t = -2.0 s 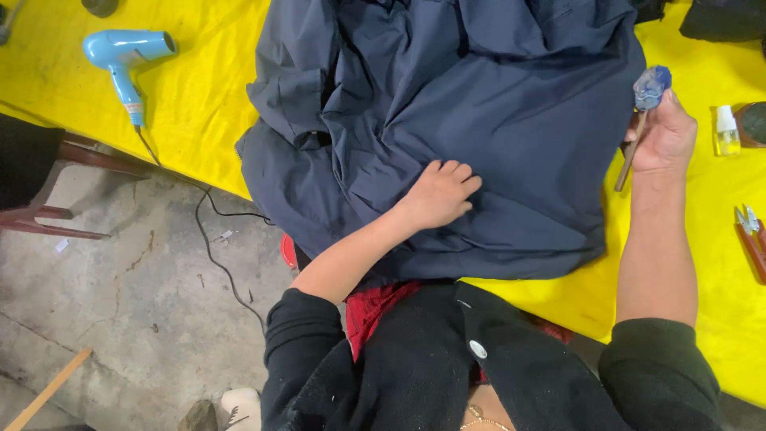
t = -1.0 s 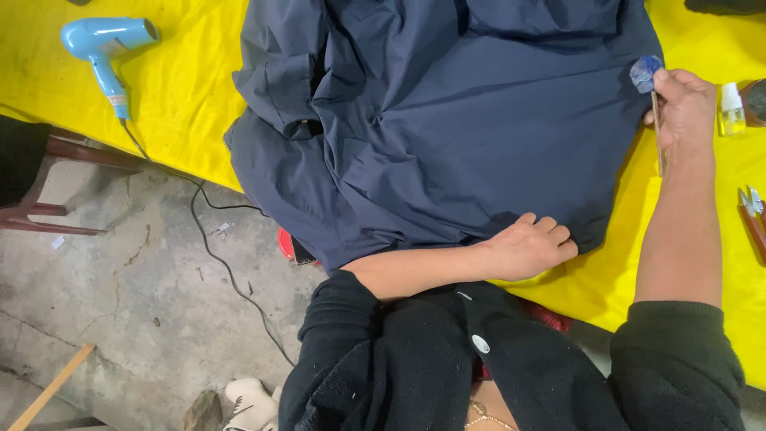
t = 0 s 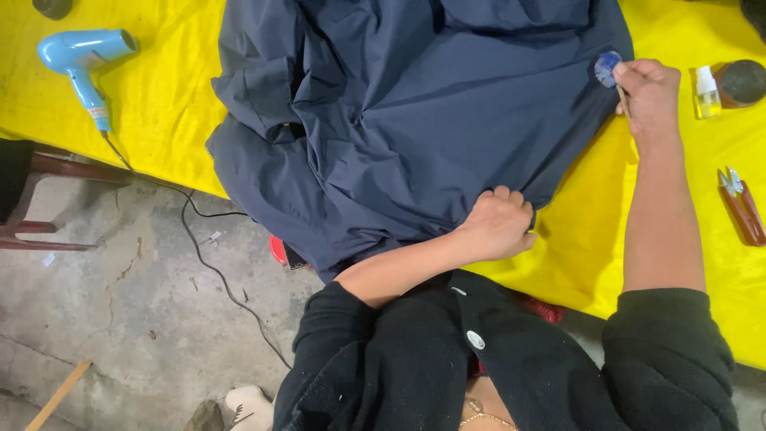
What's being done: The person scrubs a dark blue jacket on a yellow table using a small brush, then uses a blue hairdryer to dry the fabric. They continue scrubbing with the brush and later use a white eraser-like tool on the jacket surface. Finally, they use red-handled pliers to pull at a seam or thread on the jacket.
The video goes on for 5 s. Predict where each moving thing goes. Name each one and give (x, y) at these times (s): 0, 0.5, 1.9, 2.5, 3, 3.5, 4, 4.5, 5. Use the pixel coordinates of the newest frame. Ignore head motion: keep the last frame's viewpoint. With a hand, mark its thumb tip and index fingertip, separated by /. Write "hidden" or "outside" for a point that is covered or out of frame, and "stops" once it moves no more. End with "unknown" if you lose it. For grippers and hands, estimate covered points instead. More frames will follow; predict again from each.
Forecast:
small blue-headed brush with wooden handle: (613, 78) (606, 119) (563, 148) (600, 54) (572, 117) (535, 116) (489, 106) (433, 145) (428, 104)
left hand: (537, 236)/(522, 214) (521, 238)/(526, 230) (507, 230)/(529, 233) (525, 244)/(544, 246) (531, 250)/(546, 250) (526, 254)/(543, 251) (536, 258)/(551, 251) (535, 258)/(550, 251) (529, 260)/(551, 252)
right hand: (614, 63)/(610, 67) (612, 121)/(611, 108) (575, 150)/(562, 142) (591, 69)/(586, 52) (575, 129)/(565, 120) (532, 133)/(522, 120) (486, 118)/(482, 107) (438, 144)/(428, 136) (435, 106)/(423, 99)

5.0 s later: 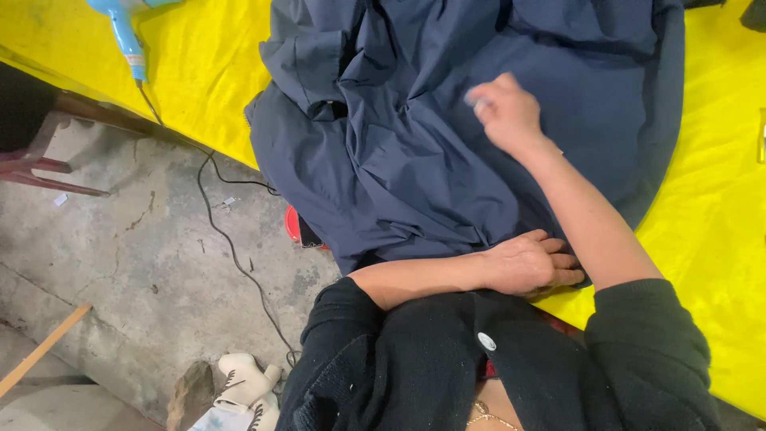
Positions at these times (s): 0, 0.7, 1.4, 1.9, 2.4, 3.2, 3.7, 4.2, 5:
dark blue jacket: (462, 122) (459, 124) (453, 126) (484, 124) (491, 142) (496, 146) (496, 133) (496, 129) (505, 136)
small blue-headed brush with wooden handle: (478, 104) (581, 129) (659, 120) hidden hidden hidden hidden hidden hidden
left hand: (557, 281)/(582, 277) (559, 276)/(576, 275) (559, 273)/(577, 275) (653, 273)/(684, 261) (449, 172)/(444, 161) (393, 158)/(379, 163) (434, 127)/(423, 51) (471, 150)/(464, 79) (462, 161)/(462, 100)
right hand: (484, 107)/(473, 98) (575, 147)/(568, 130) (672, 134)/(671, 121) (676, 110)/(680, 87) (480, 251)/(484, 196) (513, 246)/(497, 237) (560, 66)/(579, 32) (493, 69)/(504, 28) (590, 143)/(632, 105)

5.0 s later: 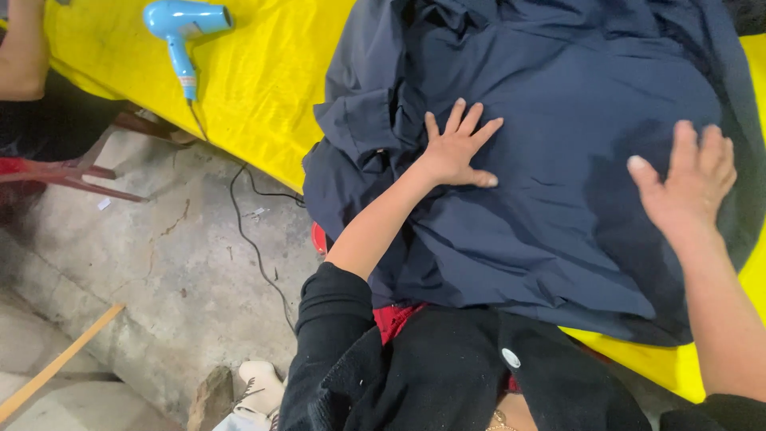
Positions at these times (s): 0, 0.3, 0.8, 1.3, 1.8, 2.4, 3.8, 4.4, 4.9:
light blue hairdryer: (181, 28) (181, 28) (189, 20) (188, 24) (286, 32) (547, 163) (468, 173) (431, 92) (494, 103)
left hand: (497, 180)/(498, 120) (317, 76)/(318, 57) (191, 55)/(166, 54) (205, 55)/(193, 53) (293, 89)/(292, 71) (497, 200)/(514, 169) (440, 205)/(444, 177) (415, 129)/(403, 90) (452, 152)/(460, 124)
right hand: (631, 166)/(676, 128) (593, 167)/(627, 135) (598, 167)/(630, 136) (599, 172)/(631, 139) (598, 168)/(633, 141) (605, 174)/(638, 143) (582, 171)/(593, 140) (502, 216)/(500, 180) (642, 131)/(687, 100)

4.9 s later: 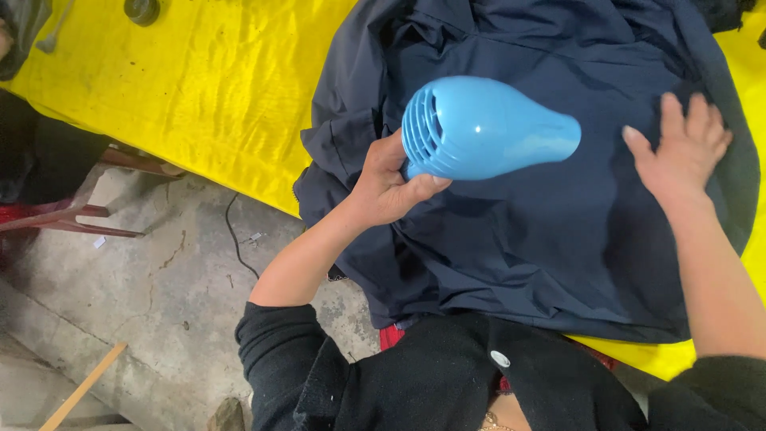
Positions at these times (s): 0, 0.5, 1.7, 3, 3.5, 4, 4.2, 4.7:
dark blue jacket: (530, 156) (530, 156) (530, 156) (530, 156) (528, 159) (522, 155) (520, 154) (503, 148)
light blue hairdryer: (479, 132) (476, 211) (401, 135) (206, 71) stops
left hand: (442, 178)/(447, 149) (444, 235)/(454, 217) (382, 167)/(382, 134) (245, 88)/(217, 65) (320, 53)/(318, 47) unknown
right hand: (627, 132)/(667, 98) (641, 185)/(677, 155) (630, 188)/(659, 157) (554, 147)/(573, 117) (464, 160)/(466, 129) (465, 158)/(467, 130) (500, 90)/(514, 51) (597, 29)/(611, 43)

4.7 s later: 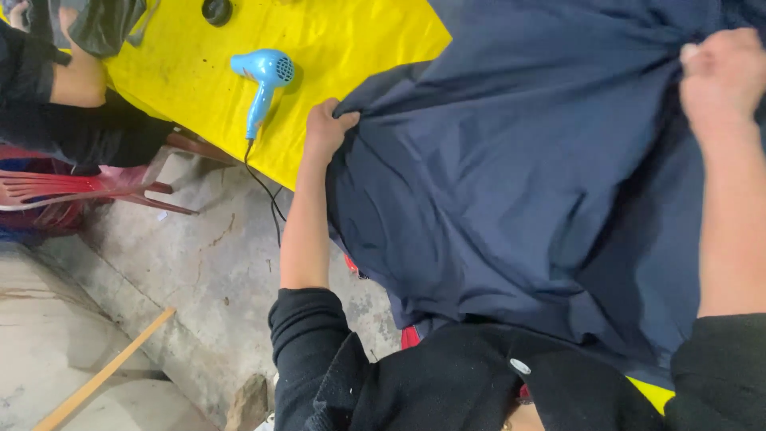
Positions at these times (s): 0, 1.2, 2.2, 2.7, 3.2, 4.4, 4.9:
dark blue jacket: (557, 168) (549, 173) (561, 182) (562, 178) (567, 180) (566, 190) (566, 190)
left hand: (361, 112)/(355, 116) (462, 173)/(462, 176) (463, 171)/(452, 120) (452, 210)/(446, 139) (468, 194)/(461, 133) (483, 211)/(483, 153) (520, 275)/(531, 223)
right hand: (681, 48)/(696, 65) (480, 68)/(478, 13) (527, 133)/(535, 92) (480, 282)/(468, 263) (474, 227)/(465, 195) (664, 217)/(663, 182) unknown

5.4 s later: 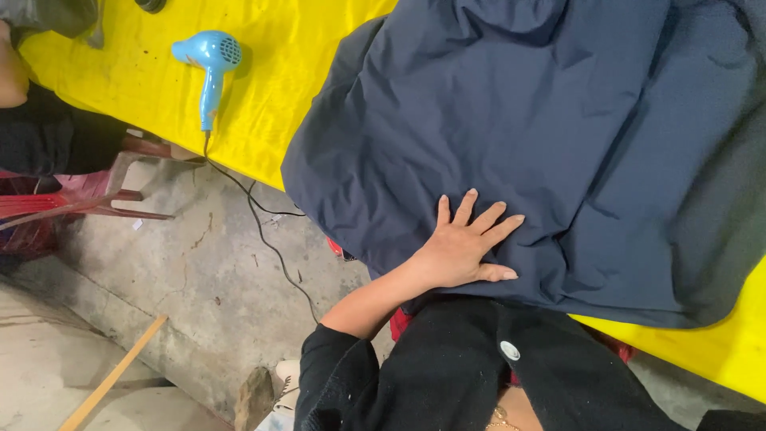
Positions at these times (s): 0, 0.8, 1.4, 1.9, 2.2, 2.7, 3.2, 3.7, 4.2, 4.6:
small blue-headed brush with wooden handle: hidden (516, 130) (465, 149) (463, 111) (417, 163) (400, 137) (403, 95) (455, 43) (499, 25) (537, 33)
left hand: (513, 278)/(518, 218) (523, 289)/(531, 230) (520, 288)/(529, 232) (461, 238)/(448, 194) (459, 239)/(451, 196) (384, 198)/(351, 152) (398, 190)/(367, 144) (396, 196)/(367, 144) stops
right hand: (717, 146)/(690, 118) (517, 145)/(507, 133) (475, 158)/(463, 161) (472, 123)/(458, 120) (430, 176)/(408, 169) (412, 152)/(401, 148) (423, 109)/(398, 98) (469, 63)/(453, 51) (519, 37)/(502, 21) (553, 57)/(535, 37)

